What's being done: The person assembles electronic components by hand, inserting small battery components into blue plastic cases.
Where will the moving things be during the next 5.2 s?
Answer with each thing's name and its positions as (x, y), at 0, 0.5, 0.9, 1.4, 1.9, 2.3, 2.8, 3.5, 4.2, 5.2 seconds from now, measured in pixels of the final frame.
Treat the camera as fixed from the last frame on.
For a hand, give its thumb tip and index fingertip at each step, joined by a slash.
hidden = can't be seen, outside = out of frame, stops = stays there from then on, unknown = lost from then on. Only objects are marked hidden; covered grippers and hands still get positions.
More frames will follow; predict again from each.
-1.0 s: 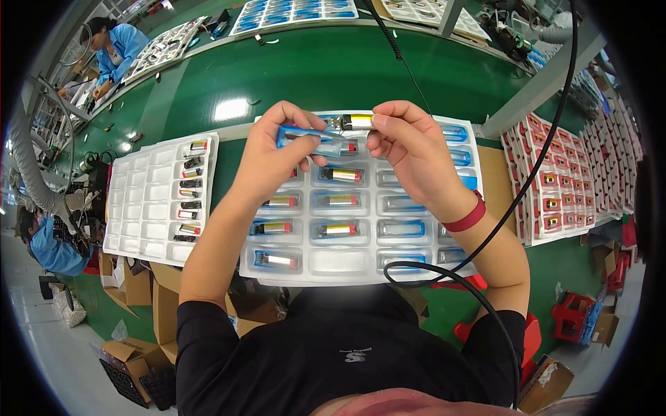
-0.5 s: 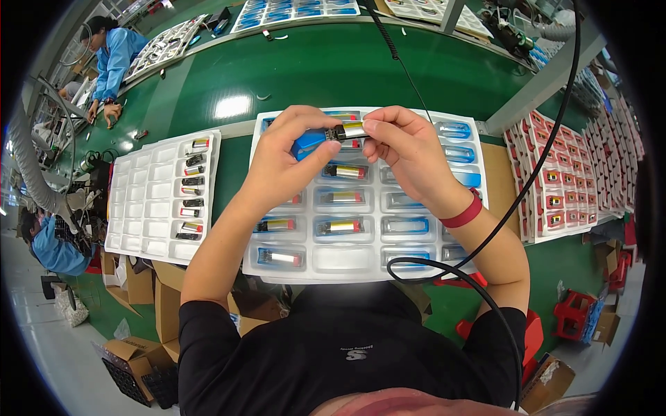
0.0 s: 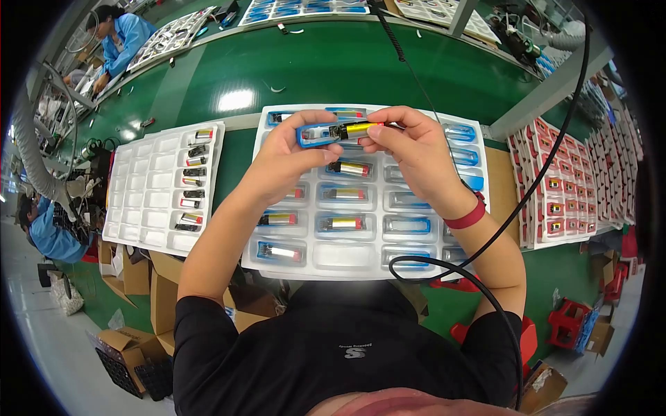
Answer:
blue translucent plastic case: (326, 133) (336, 133) (329, 132) (324, 134) (336, 141) (334, 136) (342, 144) (345, 255) (338, 258) (338, 258)
yellow and silver battery component: (354, 130) (342, 132) (345, 133) (342, 139) (343, 139) (341, 134) hidden hidden (341, 257) (341, 257)
yellow and silver battery component: (147, 122) (147, 122) (147, 122) (147, 122) (147, 122) (147, 122) (147, 122) (257, 98) (329, 94) (435, 123)
left hand: (331, 153)/(332, 120) (336, 158)/(342, 116) (330, 151)/(338, 119) (325, 150)/(329, 134) (330, 168)/(339, 127) (330, 142)/(341, 121) (320, 156)/(331, 132) (220, 96)/(225, 82) (318, 82)/(330, 75) (404, 129)/(413, 112)
right hand: (373, 130)/(366, 121) (361, 133)/(360, 120) (368, 128)/(365, 121) (363, 135)/(361, 127) (361, 140)/(362, 125) (359, 134)/(360, 111) (364, 148)/(353, 130) (362, 252)/(362, 243) (373, 131)/(367, 99) (434, 122)/(431, 118)

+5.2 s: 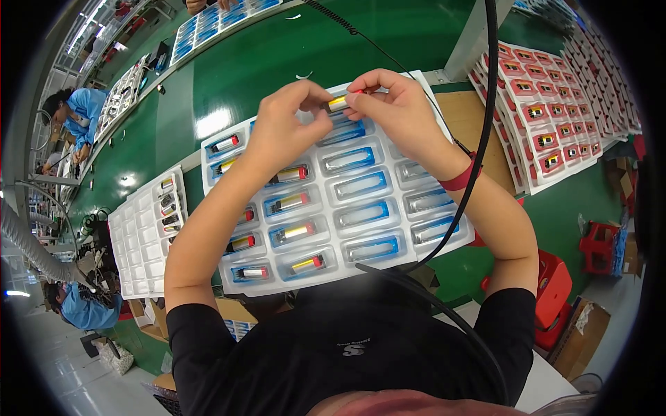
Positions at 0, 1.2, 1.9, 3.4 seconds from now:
yellow and silver battery component: (337, 103) (297, 101) (299, 102) (320, 102)
blue translucent plastic case: hidden (298, 103) (321, 91) (335, 100)
left hand: (326, 116)/(330, 95) (299, 120)/(299, 83) (315, 106)/(320, 83) (221, 107)/(221, 96)
right hand: (350, 97)/(349, 93) (320, 95)/(319, 81) (337, 97)/(333, 85) (348, 90)/(347, 85)

